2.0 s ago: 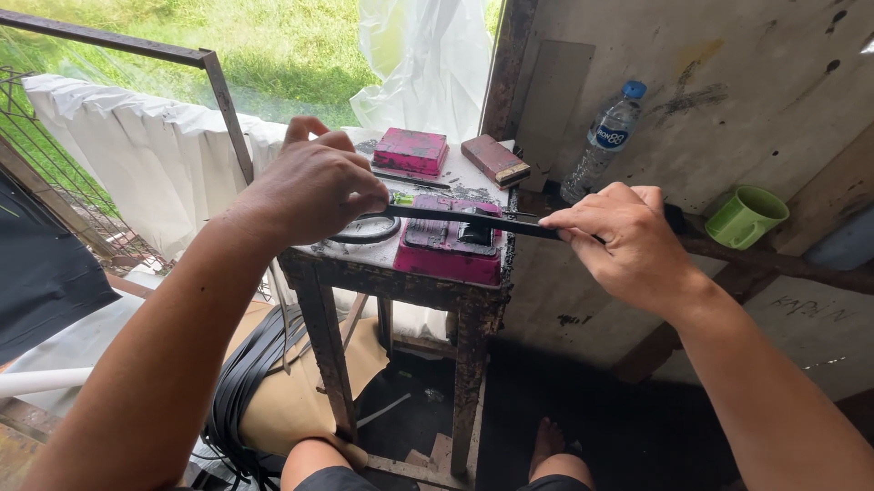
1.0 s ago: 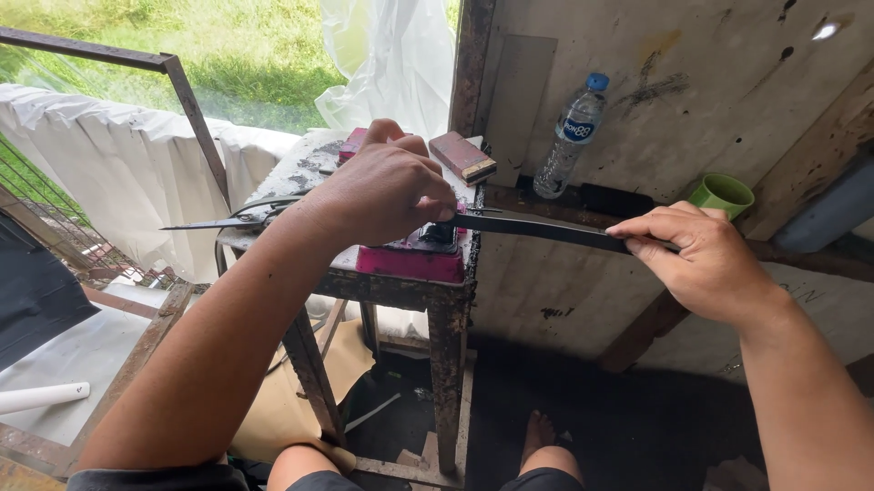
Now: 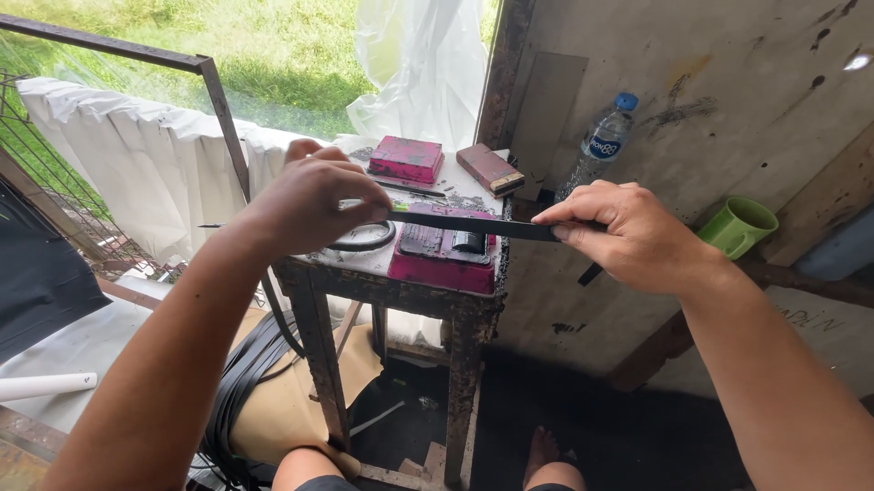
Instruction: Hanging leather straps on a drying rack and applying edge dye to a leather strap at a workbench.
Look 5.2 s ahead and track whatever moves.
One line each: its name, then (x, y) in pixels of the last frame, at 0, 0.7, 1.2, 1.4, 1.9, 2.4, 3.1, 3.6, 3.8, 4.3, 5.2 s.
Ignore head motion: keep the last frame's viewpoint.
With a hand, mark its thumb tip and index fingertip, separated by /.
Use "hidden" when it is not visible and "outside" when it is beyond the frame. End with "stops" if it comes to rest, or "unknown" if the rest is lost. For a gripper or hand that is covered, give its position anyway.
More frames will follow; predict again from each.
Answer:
black leather strap: (471, 225) (443, 225) (501, 238) (527, 243) (556, 250) (562, 245) (534, 234) (509, 233) (482, 227) (468, 229) (557, 249)
left hand: (383, 216)/(384, 212) (370, 209)/(372, 211) (436, 221)/(425, 234) (458, 228)/(454, 231) (493, 228)/(486, 234) (511, 228)/(502, 238) (491, 218)/(486, 221) (439, 223)/(438, 219) (398, 213)/(402, 210) (392, 211)/(394, 218) (487, 233)/(485, 236)
right hand: (559, 228)/(535, 224) (536, 235)/(515, 230) (598, 255)/(579, 249) (619, 262)/(602, 254) (649, 271)/(633, 261) (649, 261)/(611, 259) (589, 246)/(556, 241) (572, 240)/(549, 238) (562, 236)/(540, 233) (549, 239)/(531, 235) (639, 265)/(619, 258)

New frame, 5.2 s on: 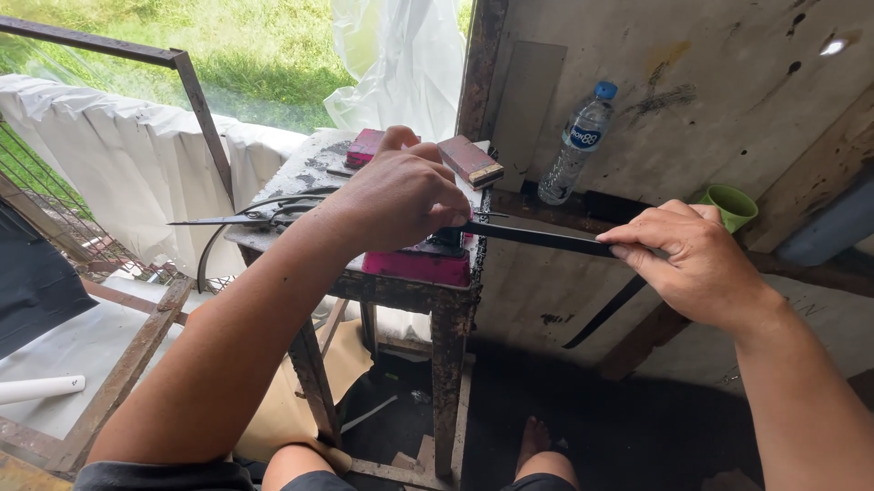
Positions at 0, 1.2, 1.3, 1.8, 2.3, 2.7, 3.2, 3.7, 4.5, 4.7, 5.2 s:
black leather strap: (535, 239) (513, 226) (498, 223) (431, 197) (389, 197) (394, 208) (473, 223) (537, 235) (567, 238) (563, 239) (527, 227)
left hand: (465, 224)/(463, 227) (459, 220)/(454, 217) (425, 215)/(422, 212) (339, 177)/(341, 173) (291, 175)/(297, 172) (310, 191)/(315, 187) (389, 208)/(390, 208) (456, 218)/(453, 221) (497, 215)/(490, 219) (512, 222)/(507, 217) (425, 217)/(420, 216)
right hand: (617, 253)/(597, 247) (562, 226)/(544, 223) (562, 223)/(545, 222) (512, 210)/(489, 206) (466, 207)/(446, 202) (475, 215)/(455, 212) (552, 235)/(535, 231) (613, 248)/(594, 243) (620, 248)/(589, 244) (599, 237)/(567, 233) (567, 225)/(543, 223)

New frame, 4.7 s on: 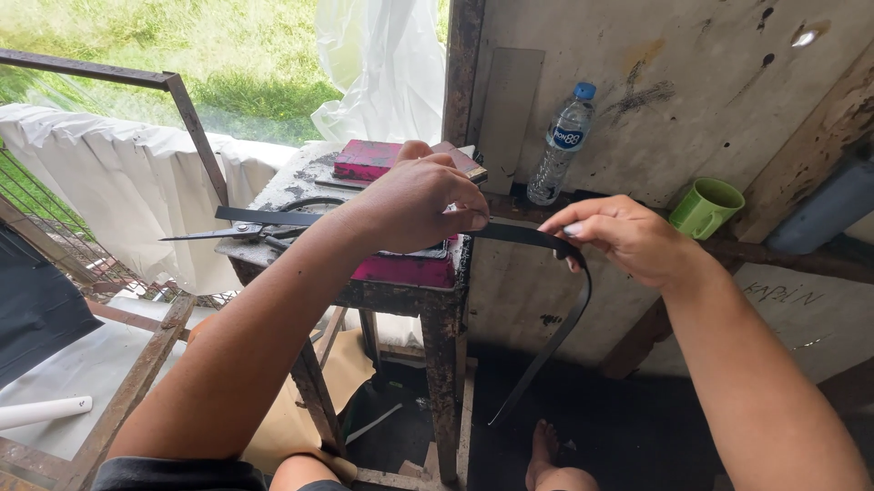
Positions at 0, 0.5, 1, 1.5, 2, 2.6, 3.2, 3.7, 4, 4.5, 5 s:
black leather strap: (539, 239) (502, 229) (431, 217) (416, 221) (481, 229) (547, 237) (590, 243) (527, 234) (501, 237) (538, 246) (586, 266)
left hand: (486, 225)/(483, 220) (401, 224)/(398, 223) (329, 207)/(330, 205) (322, 212)/(326, 209) (381, 220)/(382, 221) (443, 221)/(439, 224) (471, 217)/(469, 217) (436, 219)/(432, 222) (414, 221)/(412, 219) (437, 233)/(450, 236) (532, 298)/(541, 290)
right hand: (576, 235)/(546, 233) (542, 225)/(519, 224) (488, 218)/(461, 212) (481, 221)/(452, 216) (539, 234)/(517, 226) (594, 244)/(572, 233) (595, 226)/(563, 225) (546, 230)/(527, 227) (536, 232)/(517, 230) (567, 239)/(543, 239) (612, 256)/(587, 255)

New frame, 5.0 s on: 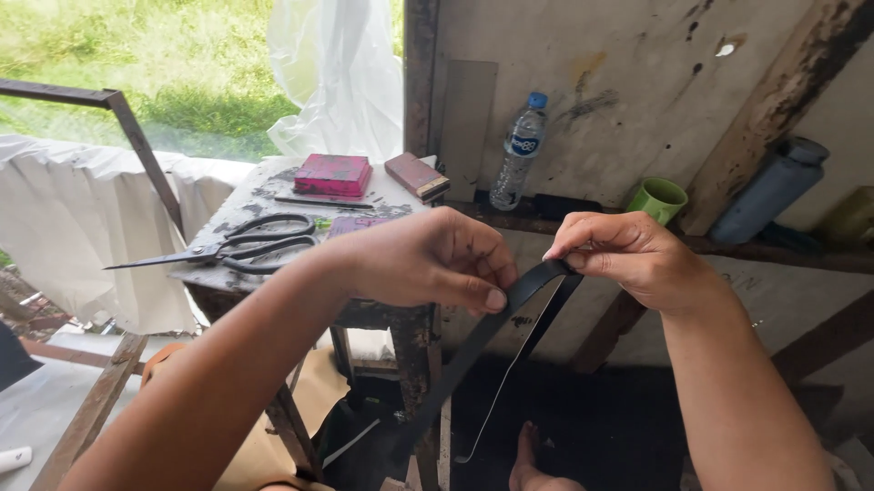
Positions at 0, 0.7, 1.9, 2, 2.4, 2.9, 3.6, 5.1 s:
black leather strap: (549, 270) (604, 250) (578, 250) (576, 249) (561, 252) (557, 258) (563, 263) (516, 278)
left hand: (500, 306)/(509, 297) (563, 284)/(586, 251) (531, 287)/(567, 259) (530, 286)/(564, 258) (522, 288)/(553, 255) (514, 292)/(541, 265) (518, 297)/(549, 269) (385, 296)/(417, 282)
right hand: (573, 259)/(550, 260) (667, 311)/(675, 288) (635, 360)/(640, 325) (633, 362)/(643, 329) (653, 314)/(680, 300) (679, 263)/(716, 239) (707, 214)/(756, 176) (560, 267)/(531, 270)

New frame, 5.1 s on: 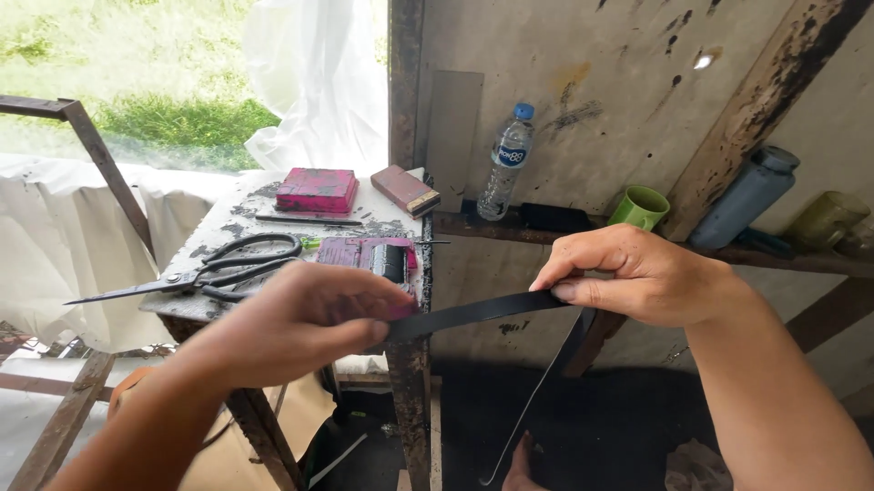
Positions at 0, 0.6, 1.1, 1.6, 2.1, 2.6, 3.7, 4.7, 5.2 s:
black leather strap: (519, 303) (425, 263) (375, 250) (349, 252) (354, 256) (421, 255) (542, 260) (608, 230) (623, 164)
left hand: (383, 327)/(415, 309) (244, 275)/(243, 274) (192, 254)/(200, 249) (160, 256)/(164, 250) (182, 259)/(183, 252) (252, 258)/(254, 256) (384, 255)/(385, 260) (435, 257)/(450, 243) (433, 262)/(439, 258)
right hand: (563, 289)/(533, 294) (481, 261)/(460, 254) (437, 249)/(417, 237) (409, 248)/(386, 236) (422, 251)/(398, 243) (481, 252)/(458, 246) (594, 258)/(583, 251) (677, 209)/(671, 204) (662, 185)/(653, 166)

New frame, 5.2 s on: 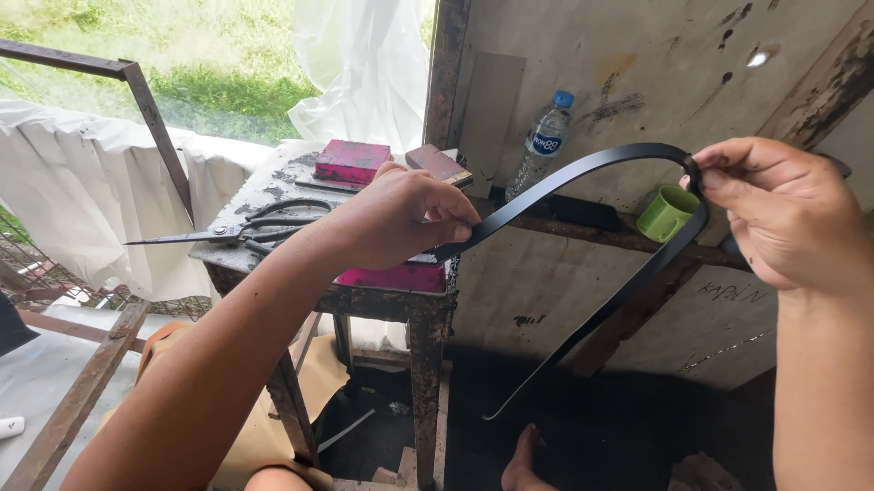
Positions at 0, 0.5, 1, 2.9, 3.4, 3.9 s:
black leather strap: (669, 153) (624, 132) (577, 142) (664, 270) hidden hidden
left hand: (470, 236)/(475, 233) (455, 231)/(445, 228) (418, 202)/(416, 202) (535, 184)/(532, 188) unknown
right hand: (706, 178)/(699, 158) (652, 163)/(646, 146) (610, 167)/(601, 154) (704, 304)/(690, 292) (821, 307)/(801, 297) outside

